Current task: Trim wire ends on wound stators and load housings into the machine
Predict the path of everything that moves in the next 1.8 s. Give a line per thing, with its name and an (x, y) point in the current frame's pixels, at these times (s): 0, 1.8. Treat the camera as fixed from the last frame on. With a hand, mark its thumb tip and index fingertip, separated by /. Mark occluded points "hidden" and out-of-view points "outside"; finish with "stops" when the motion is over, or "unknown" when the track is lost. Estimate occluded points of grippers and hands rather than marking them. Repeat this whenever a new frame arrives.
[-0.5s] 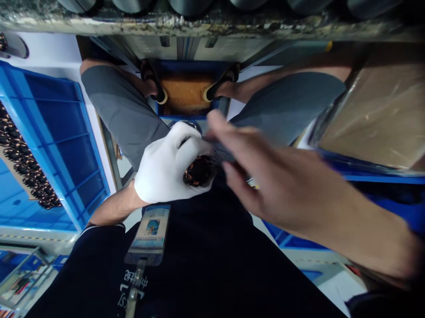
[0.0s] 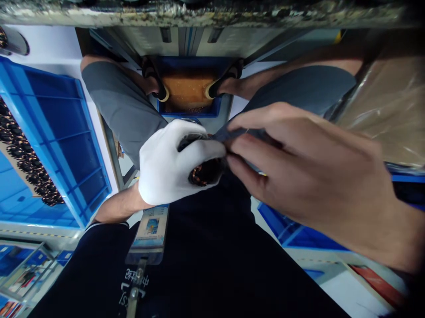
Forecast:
black stator with copper windings: (203, 163) (232, 177)
left hand: (215, 163)/(222, 149) (249, 178)/(248, 149)
right hand: (229, 151)/(225, 157) (241, 194)/(258, 205)

